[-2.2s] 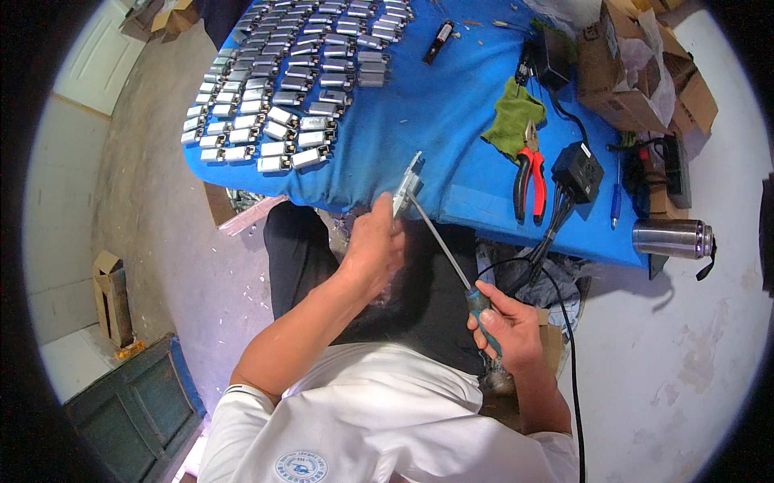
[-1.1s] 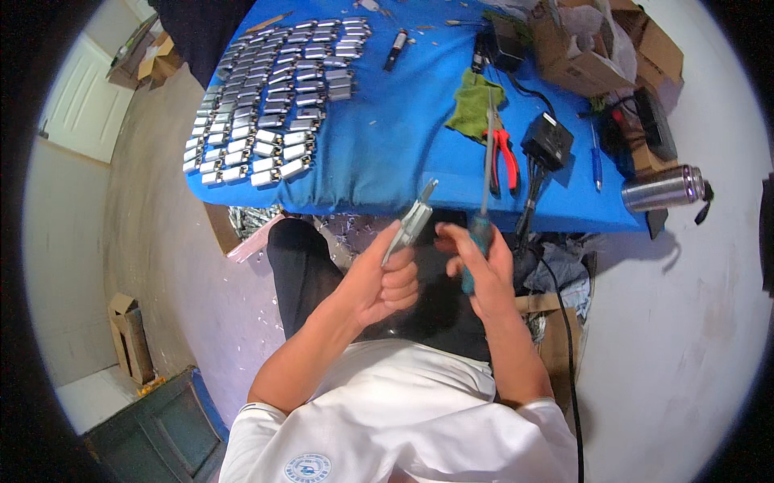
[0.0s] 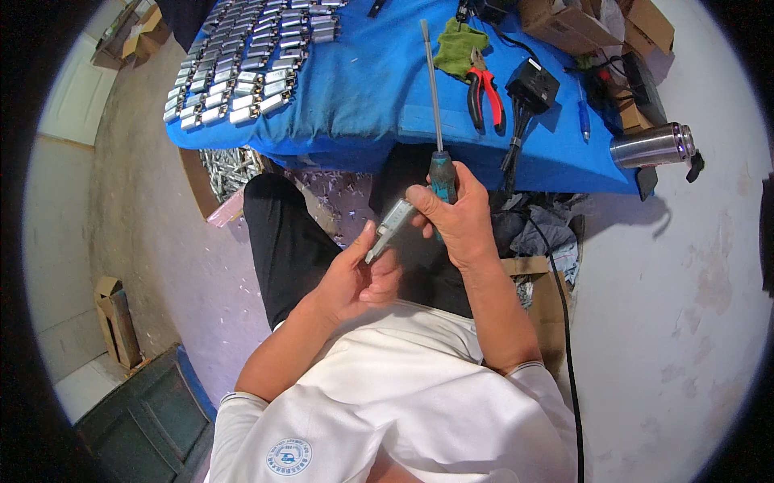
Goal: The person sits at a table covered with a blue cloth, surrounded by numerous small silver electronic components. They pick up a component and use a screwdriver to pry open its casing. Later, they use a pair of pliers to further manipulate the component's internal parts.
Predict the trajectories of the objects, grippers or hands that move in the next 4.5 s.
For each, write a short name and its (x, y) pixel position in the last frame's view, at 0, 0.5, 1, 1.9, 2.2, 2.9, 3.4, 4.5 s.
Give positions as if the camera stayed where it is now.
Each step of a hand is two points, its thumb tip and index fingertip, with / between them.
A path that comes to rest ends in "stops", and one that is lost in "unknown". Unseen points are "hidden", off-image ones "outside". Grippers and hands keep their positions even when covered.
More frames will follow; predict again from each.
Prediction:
long screwdriver with teal and black handle: (438, 133) (391, 133) (431, 174) (425, 136) (411, 114) (450, 77) (457, 194) (456, 182)
silver metal latch-like component: (394, 222) (393, 231) (376, 204) (383, 220) (392, 211) (376, 114) (376, 120) (373, 126)
left hand: (368, 223)/(372, 273) (388, 225)/(413, 253) (372, 202)/(398, 243) (341, 195)/(372, 233) (364, 197)/(378, 241) (355, 112)/(365, 149) (355, 116)/(363, 157) (356, 131)/(362, 171)
right hand: (412, 189)/(426, 182) (390, 193)/(399, 185) (401, 249)/(416, 219) (426, 214)/(427, 195) (425, 193)/(424, 176) (449, 133)/(454, 113) (489, 240)/(485, 209) (501, 226)/(487, 195)

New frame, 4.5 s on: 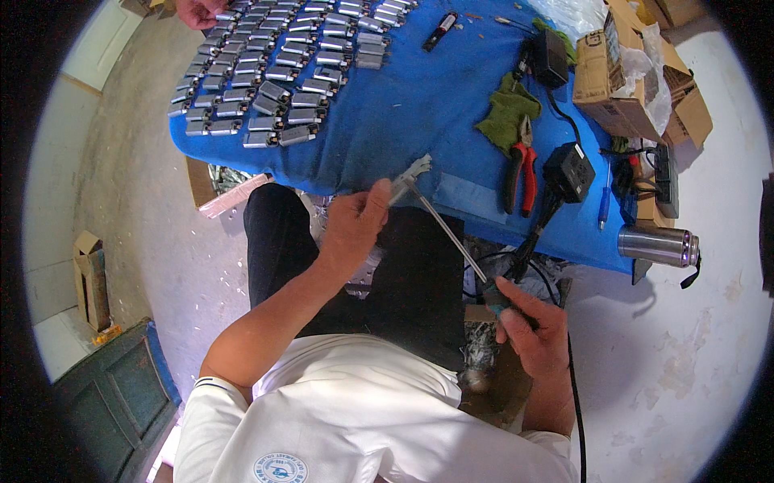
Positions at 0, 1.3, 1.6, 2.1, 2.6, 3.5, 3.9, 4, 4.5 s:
long screwdriver with teal and black handle: (474, 266) (483, 250) (484, 254) (476, 258) (475, 265) (478, 260) stops
left hand: (384, 187)/(380, 228) (389, 187)/(383, 230) (379, 179)/(368, 220) (376, 175)/(364, 217) (377, 178)/(376, 218) (372, 180)/(379, 224) (368, 180)/(375, 224) (371, 181)/(375, 224) (374, 180)/(377, 224)
right hand: (505, 319)/(500, 287) (522, 295)/(512, 267) (522, 289)/(508, 265) (511, 301)/(503, 274) (510, 313)/(503, 284) (511, 300)/(501, 272) (507, 295)/(497, 270) (509, 304)/(501, 275) (509, 302)/(501, 274)

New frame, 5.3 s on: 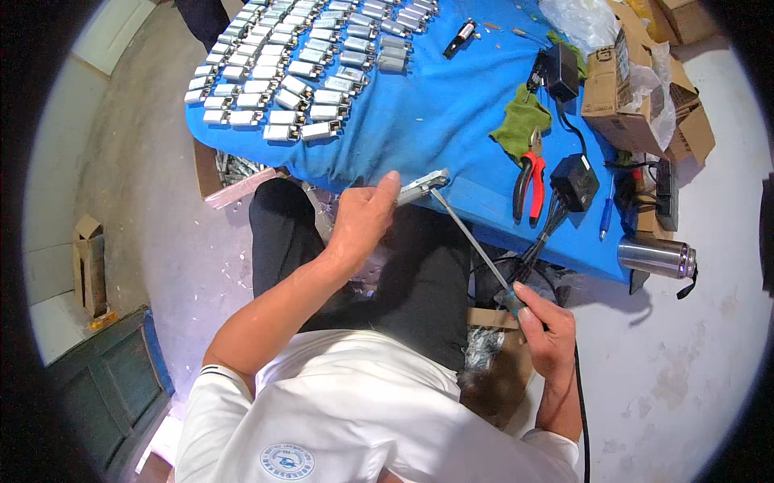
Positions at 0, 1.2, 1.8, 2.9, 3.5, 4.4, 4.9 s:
long screwdriver with teal and black handle: (489, 262) (476, 265) stops
right hand: (524, 313)/(519, 288) (506, 307)/(498, 283) (506, 307)/(502, 282) (507, 298)/(493, 279) (502, 309)/(497, 285) stops

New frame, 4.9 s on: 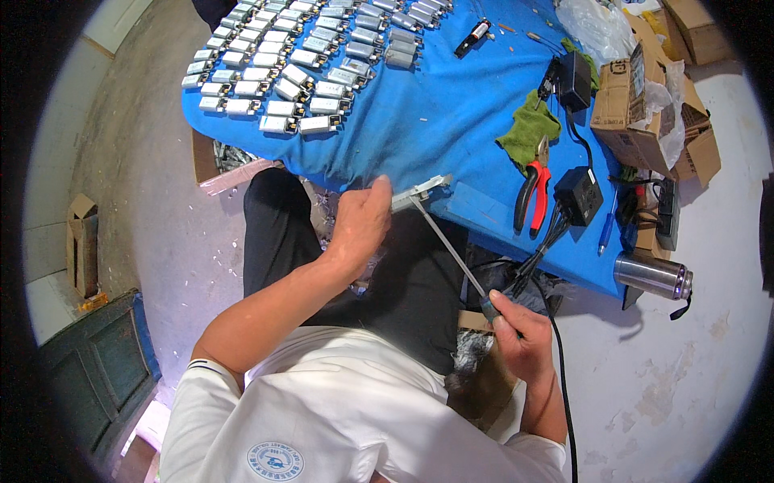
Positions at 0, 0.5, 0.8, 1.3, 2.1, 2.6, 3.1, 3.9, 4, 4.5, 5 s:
long screwdriver with teal and black handle: (467, 272) (446, 298) (491, 291) (464, 269) (465, 269) (468, 268) (463, 268) (508, 230) (477, 196) (428, 178) (440, 149)
silver metal latch-like component: (414, 196) (415, 195) (402, 189) (408, 189) (409, 191) (406, 191) (407, 190) (426, 200) (433, 214) (431, 240) (418, 213)
left hand: (385, 179)/(385, 221) (385, 177)/(378, 214) (379, 175)/(370, 214) (384, 170)/(372, 211) (385, 173)/(380, 211) (382, 172)/(375, 211) (381, 175)/(379, 212) (399, 182)/(391, 223) (407, 189)/(398, 234) (380, 206)/(385, 258) (385, 187)/(377, 226)
right hand: (498, 322)/(495, 295) (486, 323)/(475, 302) (525, 339)/(517, 318) (495, 320)/(492, 294) (495, 315)/(489, 290) (500, 306)/(488, 284) (487, 311)/(486, 286) (481, 284)/(490, 266) (451, 259)/(466, 246) (446, 245)/(434, 219) (454, 186)/(446, 181)

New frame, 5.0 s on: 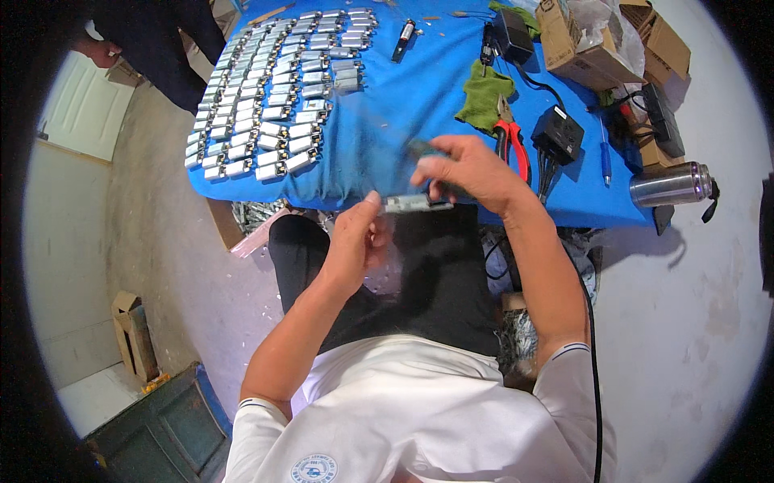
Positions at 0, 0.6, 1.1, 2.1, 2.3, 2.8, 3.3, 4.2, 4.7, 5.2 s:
long screwdriver with teal and black handle: (405, 144) (471, 250) (464, 258) (471, 246) (469, 248) (468, 258) (460, 258) (463, 249) stops
silver metal latch-like component: (409, 204) (393, 187) (402, 187) (407, 177) (404, 175) (403, 176) (402, 174) (401, 168) stops
left hand: (372, 192)/(378, 227) (355, 184)/(372, 216) (377, 196)/(380, 229) (392, 179)/(396, 219) (392, 182)/(393, 222) (392, 184)/(391, 221) (394, 183)/(389, 222) (393, 176)/(386, 220) stops
right hand: (427, 169)/(423, 169) (494, 298)/(493, 266) (486, 297)/(484, 267) (503, 283)/(499, 253) (500, 289)/(494, 261) (496, 299)/(490, 270) (492, 294)/(481, 268) (488, 293)/(480, 261) (492, 291)/(480, 261) (485, 294)/(479, 261)

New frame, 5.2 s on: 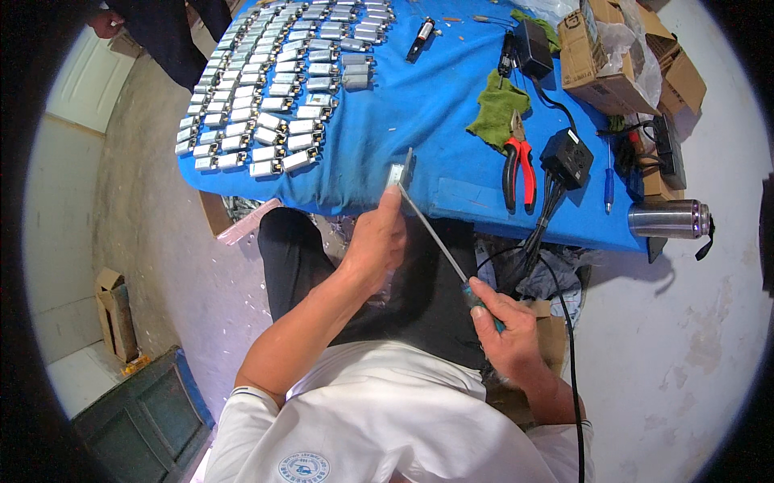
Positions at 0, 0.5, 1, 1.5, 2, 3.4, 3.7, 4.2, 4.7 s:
long screwdriver with teal and black handle: (455, 266) (464, 260) (458, 259) (461, 255) (463, 250) (457, 257) (457, 262) (459, 254) (460, 251)
left hand: (394, 185)/(382, 231) (389, 185)/(376, 230) (388, 184)/(378, 229) (387, 184)/(376, 230) (390, 185)/(377, 230) (381, 186)/(370, 231) stops
right hand: (477, 314)/(474, 281) (493, 294)/(481, 269) (480, 300)/(477, 269) (490, 289)/(479, 264) (484, 289)/(484, 256) (485, 298)/(481, 267) (485, 308)/(477, 275) (491, 299)/(483, 269) (491, 292)/(482, 261)

